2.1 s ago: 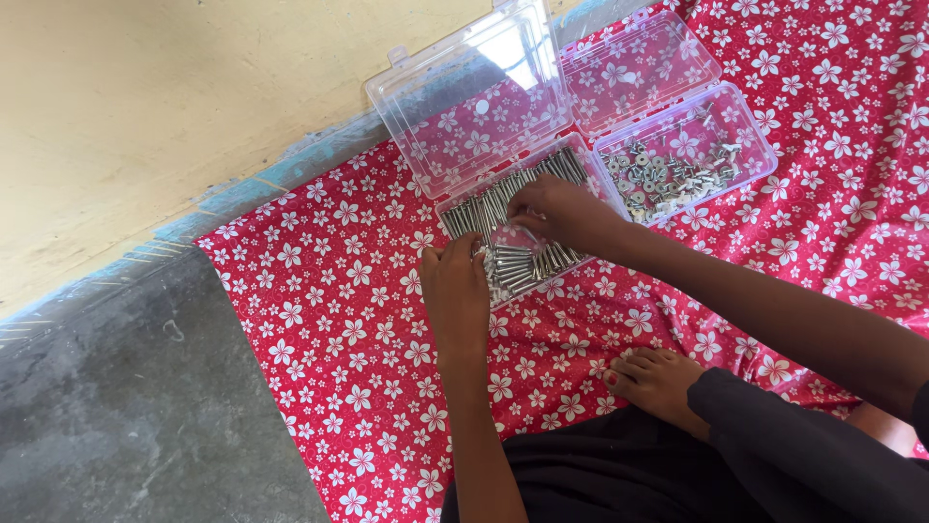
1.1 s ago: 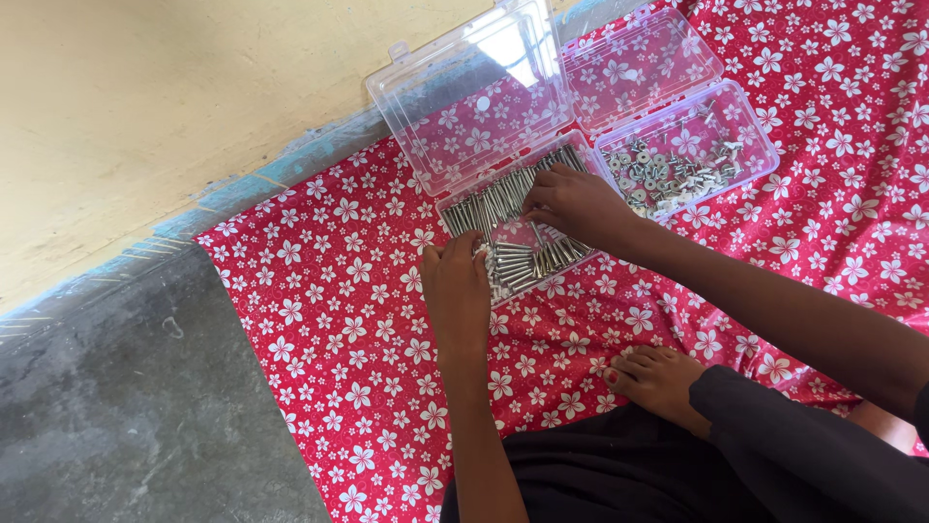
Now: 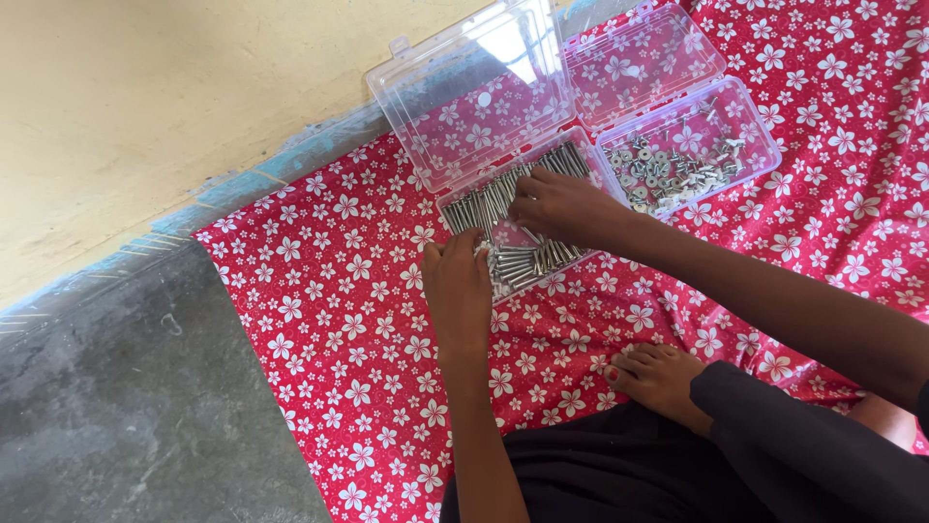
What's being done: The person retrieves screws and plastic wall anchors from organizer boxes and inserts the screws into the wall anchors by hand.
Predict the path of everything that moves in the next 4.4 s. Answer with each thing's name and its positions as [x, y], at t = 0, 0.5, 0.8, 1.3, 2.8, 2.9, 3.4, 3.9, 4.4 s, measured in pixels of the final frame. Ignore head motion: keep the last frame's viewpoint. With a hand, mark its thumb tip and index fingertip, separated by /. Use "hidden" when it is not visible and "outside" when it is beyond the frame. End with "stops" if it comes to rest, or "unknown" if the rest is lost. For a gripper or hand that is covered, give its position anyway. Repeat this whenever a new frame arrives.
left hand: [485, 251]/[478, 231] [485, 253]/[477, 233] [486, 254]/[478, 233] [488, 251]/[480, 229] [501, 242]/[496, 219] [500, 241]/[497, 220] [475, 235]/[468, 214] [487, 243]/[480, 219] [491, 250]/[490, 218]
right hand: [524, 227]/[519, 216] [515, 228]/[513, 215] [502, 254]/[500, 241] [521, 225]/[519, 215] [520, 227]/[516, 215] [519, 226]/[516, 216] [513, 256]/[503, 250] [511, 235]/[509, 224] [509, 244]/[502, 225]

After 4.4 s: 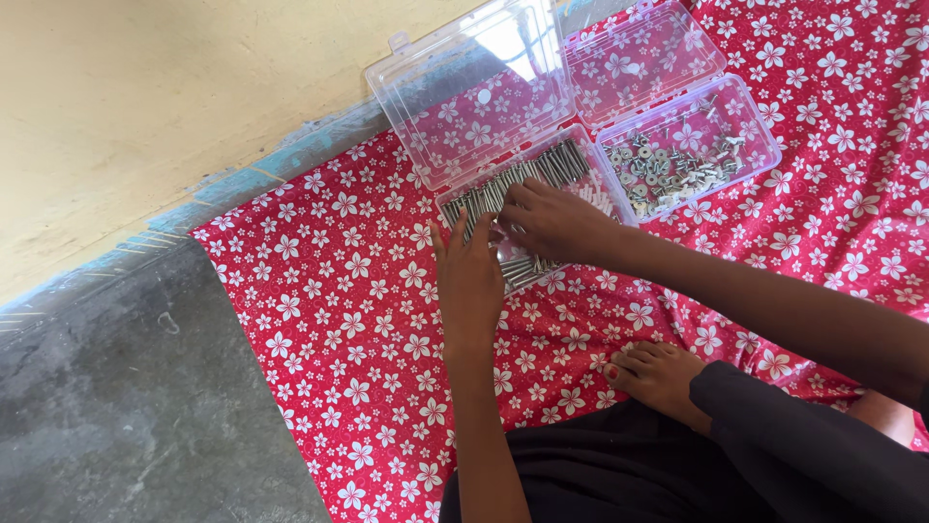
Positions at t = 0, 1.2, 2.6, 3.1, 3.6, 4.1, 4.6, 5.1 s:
silver metal screw: hidden hidden hidden [508, 262] [519, 239] [534, 208] [518, 220] hidden
right hand: [508, 243]/[502, 223] [509, 243]/[507, 221] [514, 250]/[506, 226] [509, 272]/[514, 259] [521, 243]/[522, 233] [542, 215]/[530, 201] [526, 230]/[523, 211] [509, 279]/[515, 265]

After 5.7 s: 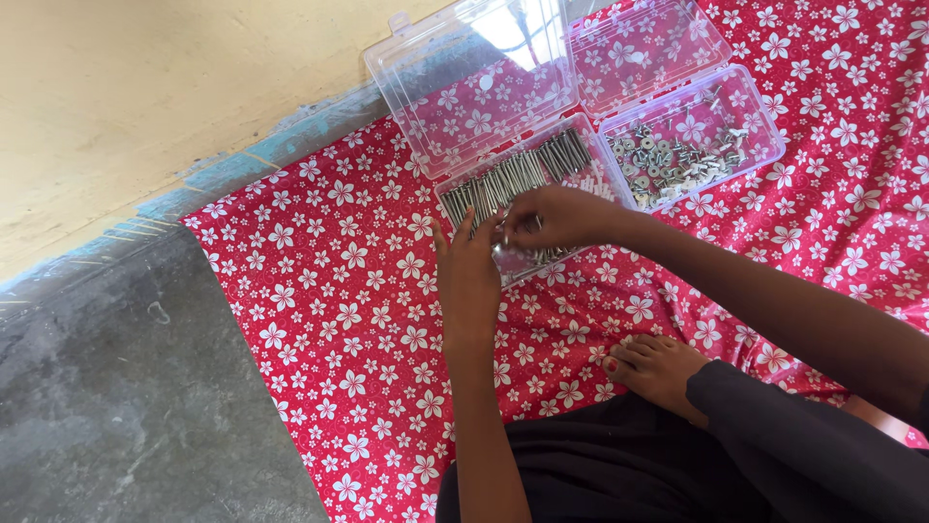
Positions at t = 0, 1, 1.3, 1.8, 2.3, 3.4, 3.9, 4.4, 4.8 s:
silver metal screw: [507, 235] [531, 195] hidden hidden hidden hidden hidden hidden hidden
left hand: [476, 250]/[495, 215] [480, 249]/[498, 213] [480, 248]/[497, 211] [470, 244]/[491, 211] [482, 224]/[477, 203] [513, 247]/[503, 210] [521, 248]/[506, 243] [516, 238]/[507, 241] [515, 234]/[504, 228]
right hand: [517, 247]/[518, 237] [535, 200]/[532, 191] [514, 271]/[513, 261] [507, 261]/[506, 250] [507, 250]/[506, 240] [531, 239]/[530, 227] [544, 245]/[535, 238] [545, 264]/[528, 237] [542, 265]/[528, 238]

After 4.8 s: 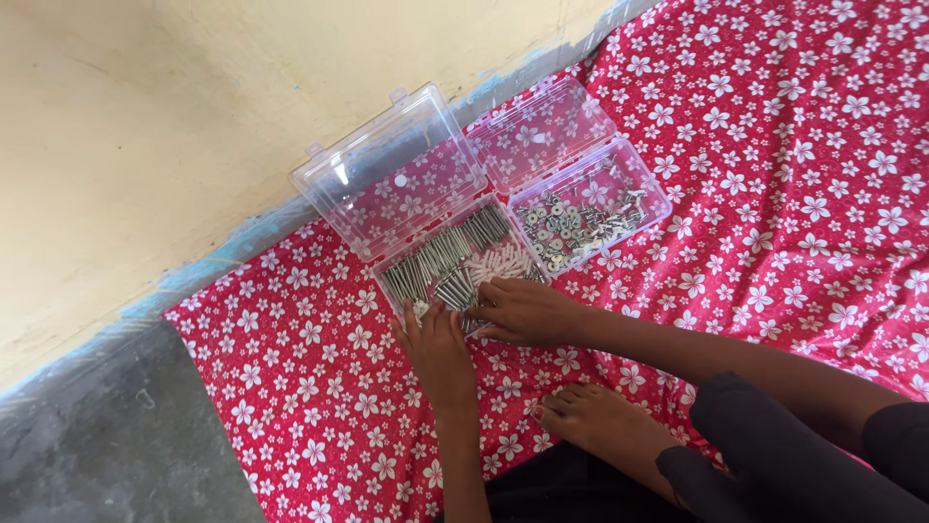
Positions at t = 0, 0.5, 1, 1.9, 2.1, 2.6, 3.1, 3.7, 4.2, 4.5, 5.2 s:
left hand: [455, 313]/[446, 308] [454, 312]/[449, 305] [451, 311]/[448, 304] [448, 315]/[447, 306] [447, 312]/[444, 299] [437, 314]/[432, 299] [440, 315]/[437, 305] [441, 317]/[436, 305] [441, 319]/[436, 307] [447, 305]/[415, 279] [412, 322]/[396, 312]
right hand: [481, 340]/[468, 315] [479, 339]/[467, 314] [480, 337]/[467, 313] [483, 340]/[468, 313] [489, 344]/[470, 315] [475, 344]/[458, 314] [474, 333]/[466, 311] [475, 330]/[469, 314] [473, 334]/[467, 313] [471, 328]/[457, 307] [449, 316]/[428, 293]

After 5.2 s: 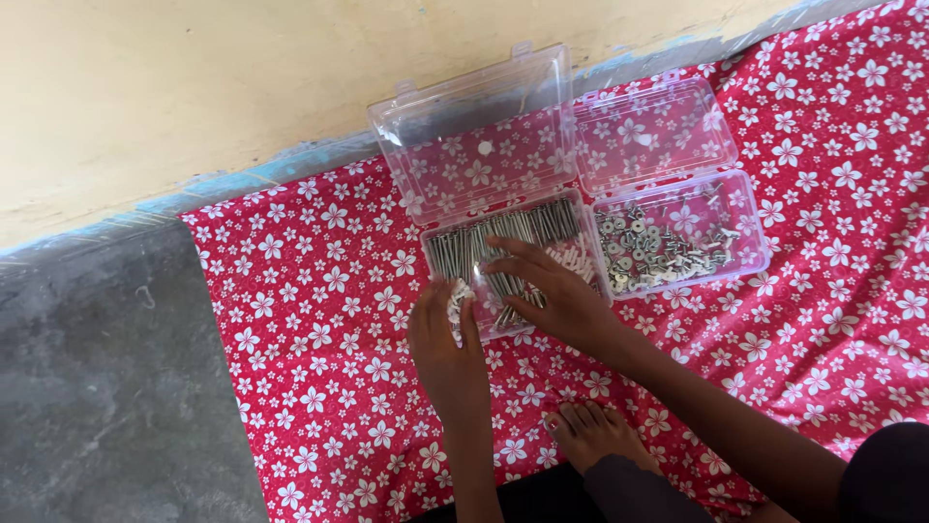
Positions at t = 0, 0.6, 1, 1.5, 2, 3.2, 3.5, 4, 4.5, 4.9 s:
left hand: [468, 301]/[453, 284] [484, 322]/[450, 297] [484, 324]/[450, 301] [479, 322]/[446, 305] [476, 323]/[451, 305] [450, 319]/[448, 309] [436, 322]/[436, 309] [453, 321]/[446, 310] [464, 320]/[460, 308] [468, 324]/[469, 313]
right hand: [506, 304]/[493, 275] [474, 312]/[469, 296] [477, 318]/[477, 306] [467, 305]/[467, 295] [477, 307]/[472, 294] [489, 319]/[481, 300] [478, 330]/[470, 309] [478, 321]/[474, 307] [481, 322]/[470, 307] [488, 315]/[480, 307]

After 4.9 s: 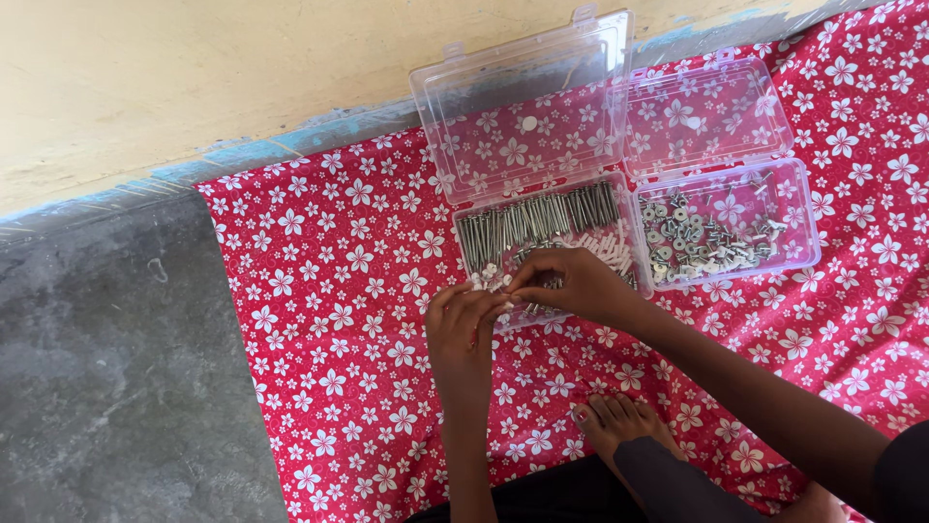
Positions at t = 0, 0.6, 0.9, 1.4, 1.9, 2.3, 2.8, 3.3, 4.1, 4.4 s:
left hand: [501, 310]/[502, 298] [500, 314]/[492, 317] [503, 312]/[495, 311] [512, 318]/[507, 313] [516, 321]/[511, 317] [507, 319]/[502, 314] [512, 322]/[508, 307] [514, 324]/[506, 312] [514, 328]/[506, 306] [517, 330]/[507, 314]
right hand: [519, 301]/[510, 292] [517, 325]/[519, 305] [519, 322]/[517, 304] [530, 320]/[523, 307] [516, 304]/[512, 290] [517, 315]/[512, 303] [518, 311]/[509, 295] [517, 290]/[507, 273] [521, 313]/[513, 303] [524, 311]/[520, 301]

